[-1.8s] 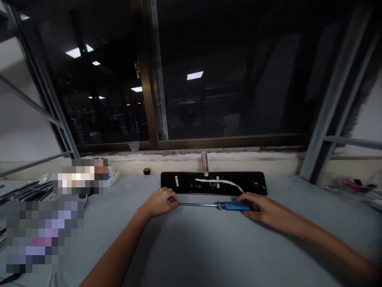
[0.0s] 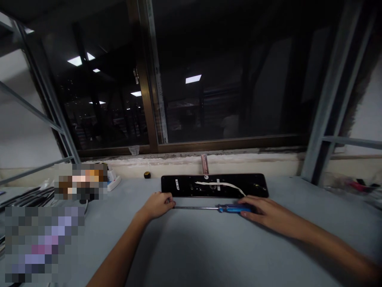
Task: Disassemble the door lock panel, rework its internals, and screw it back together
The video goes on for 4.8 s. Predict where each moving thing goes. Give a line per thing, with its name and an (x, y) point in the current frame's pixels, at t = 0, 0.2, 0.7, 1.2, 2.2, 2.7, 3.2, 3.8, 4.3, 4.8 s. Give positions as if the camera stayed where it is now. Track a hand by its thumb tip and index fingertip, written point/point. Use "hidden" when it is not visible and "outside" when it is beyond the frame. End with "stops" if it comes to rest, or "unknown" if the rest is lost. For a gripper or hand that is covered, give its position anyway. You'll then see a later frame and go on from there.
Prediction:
blue-handled screwdriver: (217, 208) (217, 209) (217, 208) (217, 209) (217, 209) (224, 228) stops
left hand: (174, 203)/(172, 206) (174, 202)/(172, 206) (174, 201)/(172, 205) (173, 202)/(172, 206) (174, 204)/(173, 206) (174, 224)/(165, 219) (168, 191)/(162, 201) (164, 184)/(168, 183) (161, 188)/(165, 188) (162, 189)/(165, 189)
right hand: (240, 211)/(235, 207) (240, 211)/(235, 207) (240, 211)/(235, 207) (239, 211)/(234, 207) (239, 211)/(236, 208) (239, 218)/(260, 229) (256, 185)/(261, 198) (265, 191)/(260, 193) (265, 190)/(261, 193) unknown

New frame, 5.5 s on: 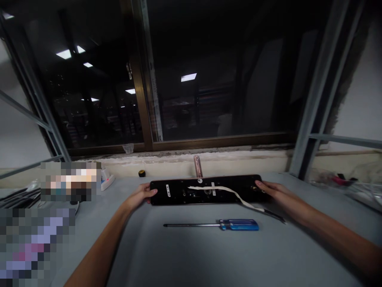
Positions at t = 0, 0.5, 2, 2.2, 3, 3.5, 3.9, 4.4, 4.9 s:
blue-handled screwdriver: (217, 225) (217, 225) (217, 225) (217, 225) (216, 228) (198, 145) (163, 138) (144, 138) (143, 144)
left hand: (159, 191)/(160, 191) (153, 178)/(157, 181) (153, 177)/(156, 185) (153, 177)/(156, 182) (146, 176)/(149, 172) (148, 176)/(152, 175) (157, 177)/(162, 176) (149, 176)/(151, 180) (149, 183)/(152, 179)
right hand: (252, 184)/(250, 188) (255, 183)/(252, 186) (252, 178)/(249, 185) (269, 173)/(269, 178) (247, 242)/(227, 226) (194, 105)/(194, 104) (167, 110)/(165, 105) (142, 159)/(142, 158) (141, 162)/(140, 162)

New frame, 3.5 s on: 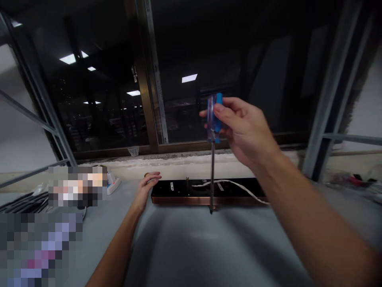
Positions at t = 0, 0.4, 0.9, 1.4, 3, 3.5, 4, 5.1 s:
blue-handled screwdriver: (213, 147) (173, 140) (153, 141) (152, 147) (141, 152) stops
left hand: (157, 179)/(161, 178) (168, 180)/(172, 179) (159, 180)/(160, 183) (159, 187)/(162, 183) (156, 184)/(156, 184) (156, 183)/(155, 185) (155, 181)/(154, 186) (156, 183)/(154, 185)
right hand: (211, 107)/(210, 106) (178, 112)/(175, 107) (152, 162)/(152, 162) (150, 166)/(150, 166) (146, 170)/(146, 171) (140, 168)/(141, 166) (140, 168)/(141, 166) (144, 166)/(143, 162)

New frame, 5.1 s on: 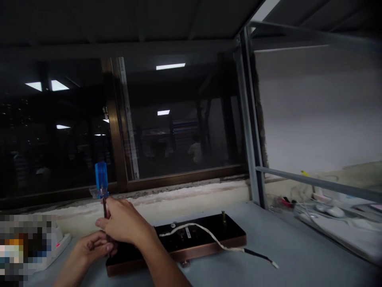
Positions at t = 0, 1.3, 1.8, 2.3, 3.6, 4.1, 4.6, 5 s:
blue-handled screwdriver: (104, 201) (101, 204) (106, 204) (108, 205) (144, 178) (153, 197) (152, 199) (165, 192)
left hand: (116, 244)/(114, 245) (114, 250)/(107, 258) unknown
right hand: (99, 223)/(101, 216) (99, 223)/(95, 217) (105, 223)/(100, 218) (110, 226)/(103, 219) (137, 196)/(135, 186) (152, 214)/(154, 209) (153, 218)/(148, 213) (164, 207)/(165, 205)

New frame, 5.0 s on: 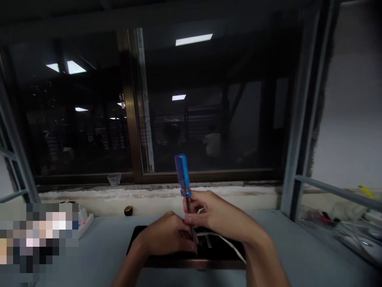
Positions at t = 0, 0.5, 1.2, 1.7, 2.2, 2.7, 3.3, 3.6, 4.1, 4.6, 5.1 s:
blue-handled screwdriver: (187, 199) (194, 202) (193, 204) (195, 202) (194, 203) (192, 203) (192, 202) (191, 202) (195, 203) (199, 203) (201, 204)
left hand: (193, 250)/(199, 248) (194, 247)/(198, 250) (195, 249)/(196, 252) (194, 246)/(194, 253) (194, 247)/(192, 254) (195, 247)/(196, 253) (194, 247)/(195, 251) (193, 246)/(195, 252) (200, 249)/(199, 247) (207, 243)/(200, 241) (207, 237)/(197, 237)
right hand: (186, 218)/(187, 216) (194, 221)/(194, 218) (197, 224)/(188, 212) (195, 219)/(190, 209) (194, 220)/(190, 210) (194, 222)/(190, 212) (192, 218)/(189, 211) (191, 219)/(190, 212) (189, 219)/(192, 216) (191, 215)/(185, 197) (191, 206)/(186, 184)

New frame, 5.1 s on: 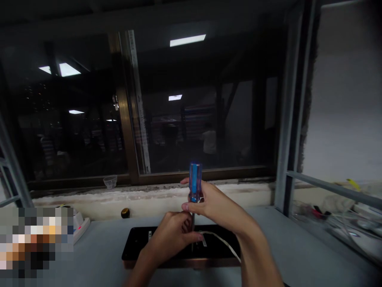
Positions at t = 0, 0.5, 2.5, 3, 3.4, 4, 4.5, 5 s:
blue-handled screwdriver: (195, 204) (196, 205) (210, 203) (208, 205) (202, 206) (203, 203) (199, 201) (197, 202)
left hand: (201, 237)/(192, 237) (206, 243)/(193, 239) unknown
right hand: (184, 206)/(180, 185) (187, 207)/(183, 177) (202, 201)/(206, 209) (200, 207)/(203, 213) (195, 206)/(197, 210) (196, 204)/(198, 209) (197, 204)/(196, 201) (193, 202)/(191, 191)

